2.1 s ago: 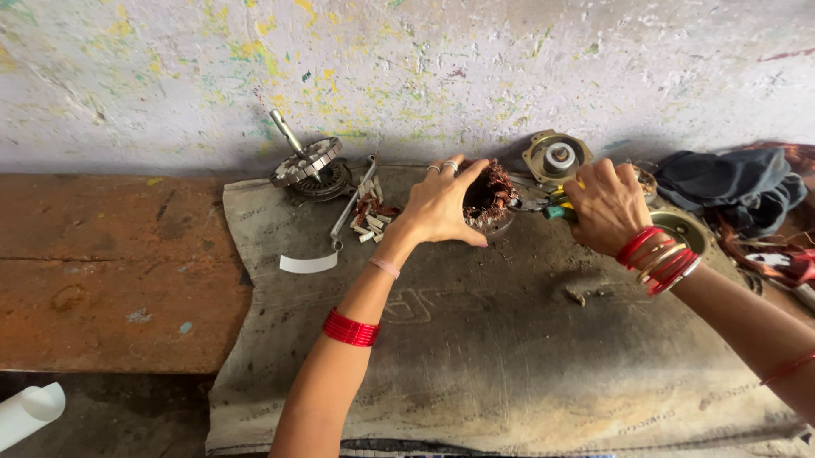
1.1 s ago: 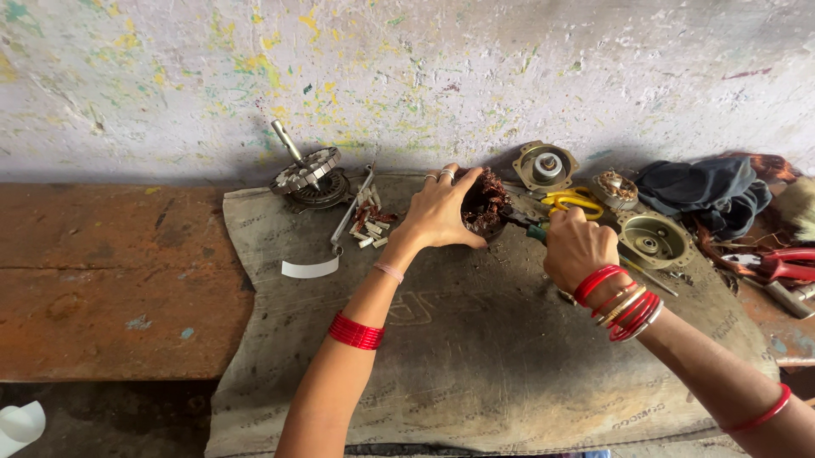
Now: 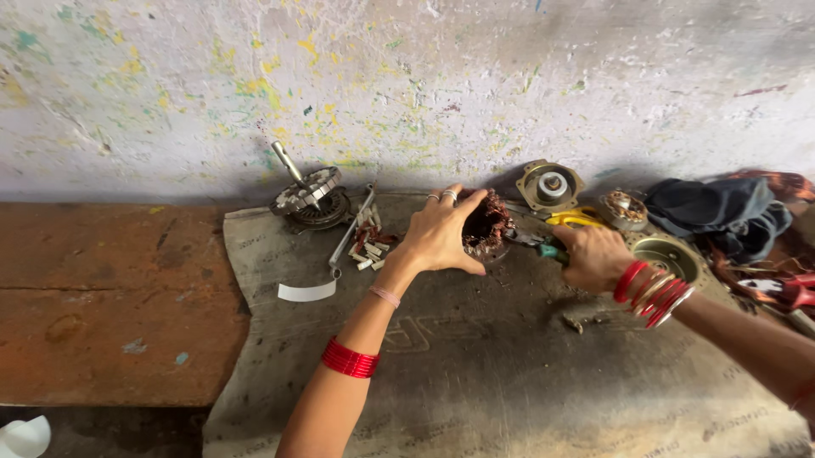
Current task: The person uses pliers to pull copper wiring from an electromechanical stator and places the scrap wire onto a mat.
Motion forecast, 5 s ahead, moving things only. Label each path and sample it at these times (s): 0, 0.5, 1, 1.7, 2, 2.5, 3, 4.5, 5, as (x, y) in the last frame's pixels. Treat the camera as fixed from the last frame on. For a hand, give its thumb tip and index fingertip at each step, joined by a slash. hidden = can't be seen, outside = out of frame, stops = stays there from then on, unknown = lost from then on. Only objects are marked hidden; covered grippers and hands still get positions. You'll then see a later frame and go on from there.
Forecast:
left hand: (479, 275)/(482, 190) (480, 274)/(484, 189) (484, 273)/(485, 188) (485, 272)/(485, 188) (484, 273)/(485, 189) (481, 275)/(487, 190) (493, 223)/(485, 214) (478, 206)/(468, 190) (482, 207)/(479, 199)
right hand: (582, 263)/(564, 248) (578, 249)/(560, 217) (581, 263)/(579, 240) (565, 285)/(570, 268) (571, 279)/(566, 263) (599, 270)/(552, 243) (553, 262)/(577, 258) (568, 276)/(568, 260) (584, 260)/(559, 246)

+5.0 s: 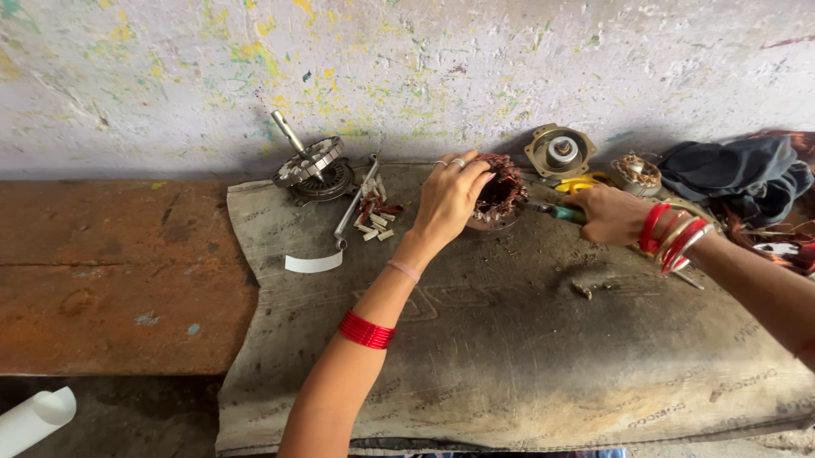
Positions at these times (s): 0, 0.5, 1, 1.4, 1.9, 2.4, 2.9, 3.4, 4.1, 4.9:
stator with copper windings: (492, 193) (488, 194) (487, 193) (489, 192) (487, 191) (477, 194) stops
left hand: (489, 175)/(486, 167) (483, 169)/(481, 168) (508, 193)/(496, 186) (501, 182)/(497, 182) (505, 186)/(506, 184) (512, 198)/(509, 188) (502, 185)/(506, 182) (498, 186)/(505, 181) (514, 200)/(499, 186) (498, 172)/(489, 196)
right hand: (593, 229)/(567, 215) (556, 246)/(557, 235) (570, 235)/(588, 221) (562, 233)/(575, 206) (561, 233)/(571, 200) (563, 219)/(559, 191) (553, 223)/(556, 201) (559, 219)/(555, 197) (566, 210)/(568, 184) (563, 211)/(564, 186)

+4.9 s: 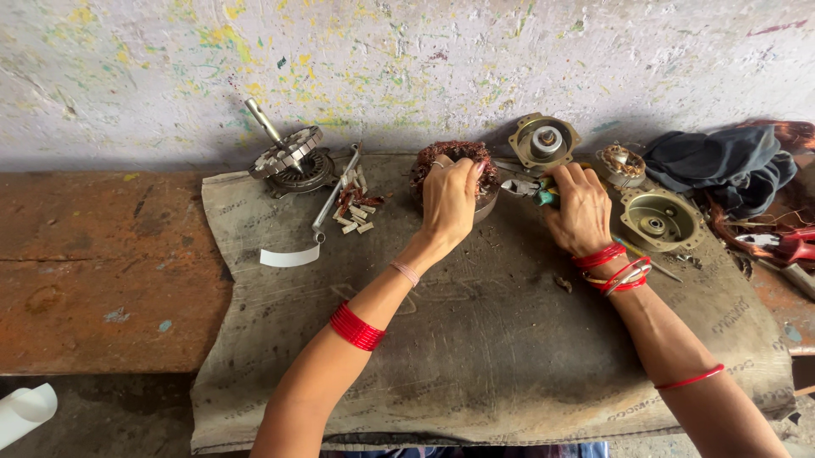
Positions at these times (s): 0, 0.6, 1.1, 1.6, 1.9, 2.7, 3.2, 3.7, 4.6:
green and yellow handled pliers: (542, 191) (541, 195) (537, 195) (538, 197) (536, 199) (538, 204) (554, 193) (566, 189) (546, 178)
left hand: (479, 162)/(471, 187) (486, 171)/(484, 184) (475, 159)/(478, 158) (488, 181)/(475, 187) (491, 177)/(481, 183) (479, 194)/(477, 181) (488, 214)/(485, 202) (489, 216)/(478, 192) (485, 219)/(481, 207)
right hand: (547, 201)/(547, 175) (549, 207)/(550, 174) (557, 205)/(555, 170) (562, 208)/(562, 184) (561, 212)/(562, 193) (559, 225)/(560, 190) (584, 208)/(578, 167) (594, 186)/(582, 147) (573, 165)/(547, 136)

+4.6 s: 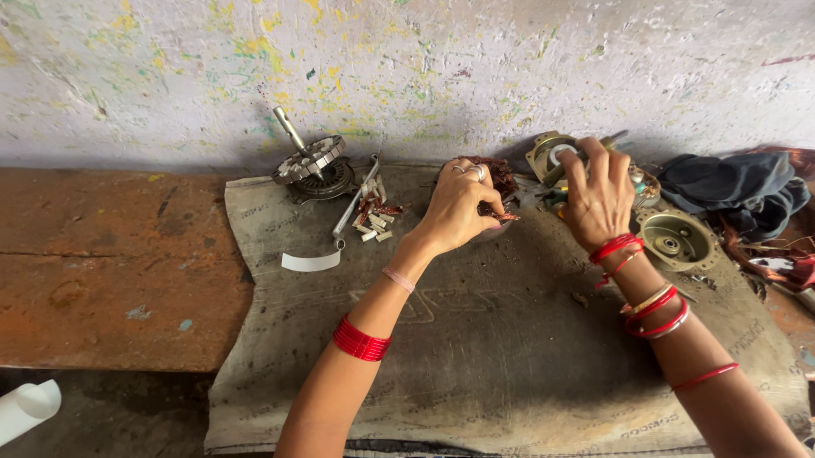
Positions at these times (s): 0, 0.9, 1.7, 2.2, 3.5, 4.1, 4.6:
green and yellow handled pliers: (560, 191) (554, 201) (554, 211) (604, 187) (606, 191) (596, 194) (595, 193)
left hand: (500, 229)/(497, 216) (501, 222)/(497, 213) (505, 214)/(499, 204) (415, 150)/(403, 159) (450, 214)/(457, 190) (470, 220)/(466, 202) (471, 216)/(467, 198)
right hand: (587, 179)/(563, 151) (569, 213)/(569, 183) (560, 218)/(567, 195) (582, 177)/(581, 182) (584, 186)/(576, 193) (573, 186)/(566, 196) (569, 186)/(563, 197)

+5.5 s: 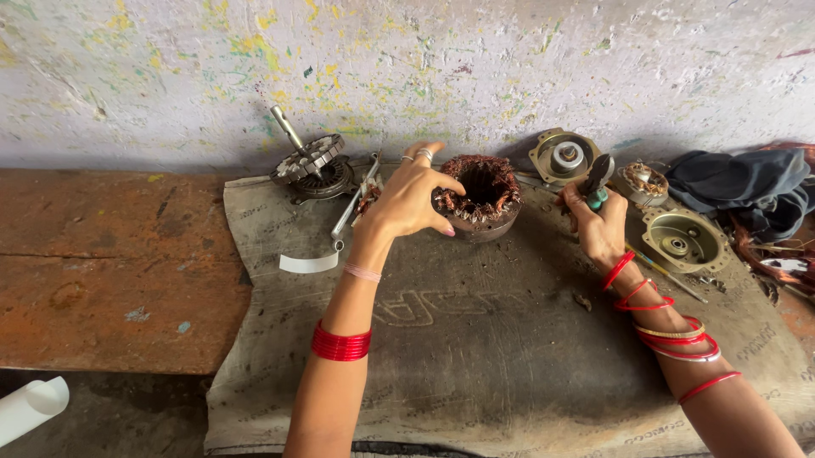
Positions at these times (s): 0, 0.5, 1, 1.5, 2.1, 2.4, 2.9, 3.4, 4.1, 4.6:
green and yellow handled pliers: (593, 193) (590, 194) (588, 194) (583, 193) (583, 194) (579, 201) (535, 221) (551, 201) (519, 240) (542, 212)
left hand: (447, 234)/(459, 194) (467, 221)/(460, 203) (461, 214)/(459, 203) (467, 206)/(462, 201) (462, 210)/(464, 192) (448, 235)/(458, 148) (455, 155)/(452, 145) (447, 152)/(429, 152) (452, 252)/(463, 143) (479, 250)/(462, 137)
right hand: (567, 186)/(562, 200) (565, 187)/(561, 200) (561, 188)/(559, 205) (558, 191)/(557, 200) (556, 192)/(555, 201) (551, 200)/(554, 203) (504, 235)/(533, 207) (519, 216)/(552, 192) (518, 239)/(520, 213) (514, 223)/(548, 194)

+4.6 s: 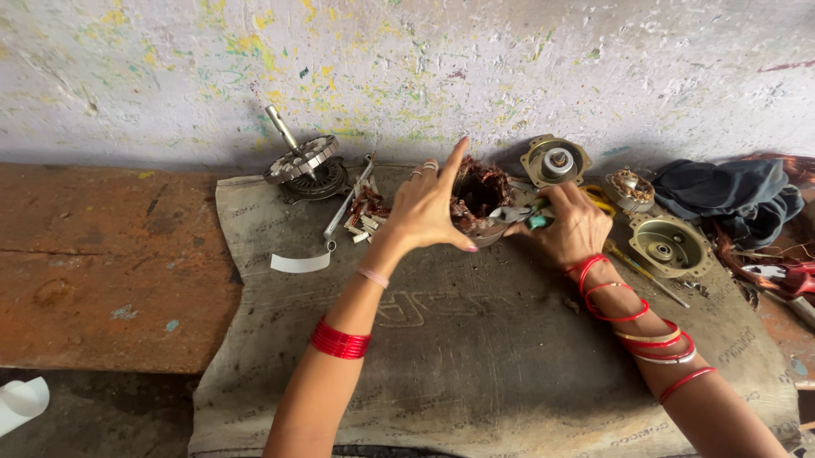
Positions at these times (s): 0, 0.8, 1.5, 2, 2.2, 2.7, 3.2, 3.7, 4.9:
left hand: (473, 251)/(458, 139) (493, 235)/(485, 213) (491, 236)/(486, 215) (493, 232)/(485, 205) (491, 237)/(484, 206) (484, 233)/(490, 206) (487, 235)/(493, 204) (491, 242)/(498, 203) (491, 247)/(503, 205)
right hand: (508, 226)/(541, 198) (560, 221)/(550, 186) (559, 224)/(550, 188) (570, 216)/(559, 178) (569, 225)/(562, 185) (557, 234)/(559, 185) (555, 223)/(557, 207) (565, 221)/(559, 207) (555, 230)/(553, 203)

